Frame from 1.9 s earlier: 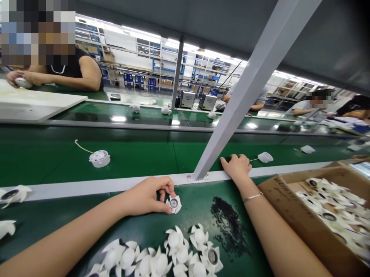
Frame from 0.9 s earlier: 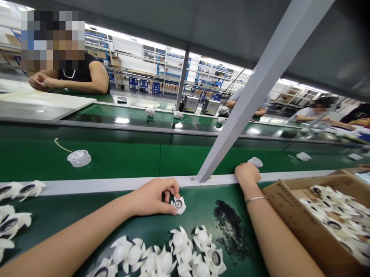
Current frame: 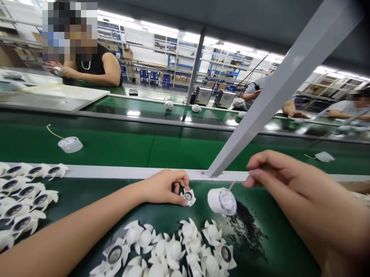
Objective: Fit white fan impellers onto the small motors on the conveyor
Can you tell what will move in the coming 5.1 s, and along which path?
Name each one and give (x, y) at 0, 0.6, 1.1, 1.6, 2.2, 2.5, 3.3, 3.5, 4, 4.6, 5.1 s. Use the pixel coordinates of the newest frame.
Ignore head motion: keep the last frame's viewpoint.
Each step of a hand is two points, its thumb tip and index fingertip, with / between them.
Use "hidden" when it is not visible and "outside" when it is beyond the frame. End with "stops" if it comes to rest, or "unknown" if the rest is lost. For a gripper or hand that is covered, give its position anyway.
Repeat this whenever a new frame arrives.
white fan impeller: hidden hidden hidden hidden (190, 231) (192, 230) (186, 199) (181, 198) (186, 194) stops
small white motor with wire: hidden (190, 178) (177, 192) (183, 195) (194, 182) (63, 153) stops
left hand: (187, 209)/(187, 190) (185, 208)/(186, 187) (190, 196)/(185, 185) (190, 194)/(185, 183) (196, 197)/(181, 194) (196, 253)/(205, 235) (189, 202)/(191, 202) (184, 217)/(190, 205) (189, 206)/(193, 189) (190, 206)/(193, 187) (187, 205)/(191, 185)
right hand: (254, 170)/(251, 172) (200, 183)/(201, 181) (193, 202)/(190, 200) (194, 202)/(191, 200) (202, 190)/(196, 183) (232, 202)/(237, 211) unknown

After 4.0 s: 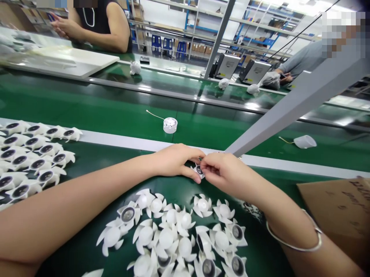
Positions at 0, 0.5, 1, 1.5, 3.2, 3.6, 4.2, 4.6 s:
small white motor with wire: (305, 142) (305, 142) (305, 142) (305, 142) hidden (190, 164) (197, 168) (128, 120)
left hand: (202, 182)/(207, 167) (203, 183)/(207, 165) (200, 181)/(205, 163) (196, 182)/(203, 162) (200, 145)/(197, 144) (202, 161)/(194, 157) (204, 164)/(190, 161) (206, 219)/(205, 195)
right hand: (203, 172)/(208, 177) (204, 170)/(208, 175) (225, 181)/(220, 184) (258, 140)/(259, 136) unknown

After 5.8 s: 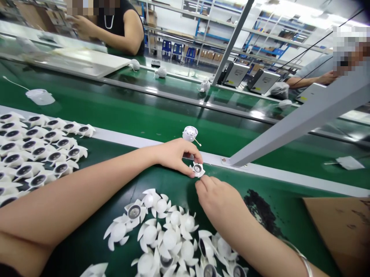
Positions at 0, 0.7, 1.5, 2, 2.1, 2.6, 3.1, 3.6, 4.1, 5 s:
small white motor with wire: (350, 162) (350, 162) (350, 162) (350, 162) (350, 162) (350, 162) (297, 152) (230, 184) (224, 165) (212, 151)
left hand: (193, 176)/(202, 166) (192, 183)/(205, 163) (193, 184)/(201, 165) (198, 177)/(203, 169) (199, 177)/(204, 171) (201, 177)/(203, 172) (201, 178)/(204, 172) (200, 179)/(204, 172) (205, 170)/(210, 151) (143, 215)/(163, 185)
right hand: (207, 191)/(201, 195) (204, 175)/(203, 179) (203, 181)/(196, 182) (305, 141)/(298, 137) (287, 148)/(283, 147) (277, 154)/(274, 153) (317, 142)/(314, 139) (222, 162)/(222, 151) (222, 172)/(223, 168) (229, 173)/(225, 169)

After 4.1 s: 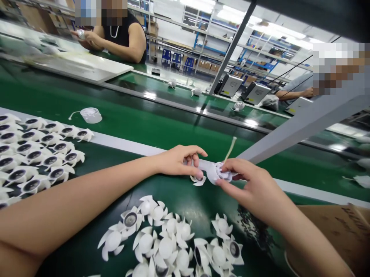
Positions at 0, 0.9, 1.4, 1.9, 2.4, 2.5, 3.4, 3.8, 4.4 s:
white fan impeller: (147, 205) (149, 199) (150, 194) (199, 190) (200, 191) (199, 191) (202, 193) (203, 188) (205, 187)
small white motor with wire: (219, 173) (207, 159) (63, 112) stops
left hand: (201, 177)/(206, 159) (140, 223)/(160, 192) (158, 197)/(161, 190) (197, 198)/(204, 190) (195, 201)/(209, 180) (195, 201)/(208, 181) (197, 202)/(204, 185) (201, 197)/(206, 191) (204, 196)/(206, 191)
right hand: (217, 180)/(218, 176) (224, 180)/(220, 177) (255, 219)/(255, 224) (247, 215)/(236, 218) (210, 191)/(212, 197) (206, 192)/(206, 197) (220, 205)/(213, 207) (266, 167)/(265, 170) (266, 161)/(271, 160)

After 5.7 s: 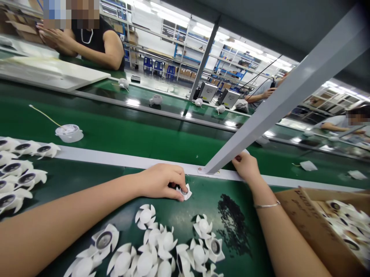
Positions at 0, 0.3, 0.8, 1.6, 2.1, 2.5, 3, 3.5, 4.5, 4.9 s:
white fan impeller: (146, 216) (146, 216) (146, 216) (146, 216) (146, 217) (166, 198) (172, 195) (178, 192) stops
small white motor with wire: (243, 152) (237, 175) (202, 185) (179, 190) (177, 171) outside stops
left hand: (183, 202)/(187, 194) (183, 202)/(187, 194) (182, 202)/(187, 194) (188, 192)/(183, 185) (143, 226)/(161, 205) (164, 209)/(171, 204) (181, 205)/(182, 203) (178, 204)/(189, 195) (177, 200)/(185, 191) (177, 200)/(184, 191)
right hand: (236, 158)/(232, 155) (271, 155)/(269, 151) (217, 186)/(215, 183) (187, 198)/(184, 201) (195, 181)/(190, 177) (230, 206)/(233, 213) (227, 207)/(217, 213) (225, 205)/(221, 209) (226, 207)/(219, 212) (222, 197)/(225, 198)

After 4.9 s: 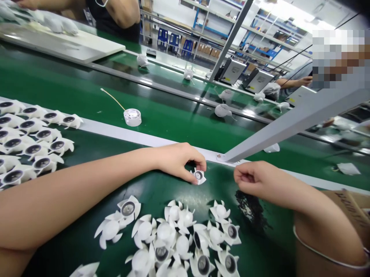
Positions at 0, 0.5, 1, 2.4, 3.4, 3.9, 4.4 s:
small white motor with wire: (272, 148) (272, 148) (272, 148) (272, 148) (198, 175) (198, 162) (196, 132)
left hand: (195, 183)/(203, 175) (195, 183)/(202, 174) (195, 183)/(202, 174) (192, 180)/(202, 169) (201, 174)/(197, 167) (132, 227)/(165, 187) (144, 195)/(162, 188)
right hand: (243, 186)/(247, 188) (247, 189)/(245, 194) (243, 199)/(240, 203) (206, 172)/(201, 174) (205, 183)/(200, 180) (209, 172)/(205, 160) (234, 196)/(238, 205)

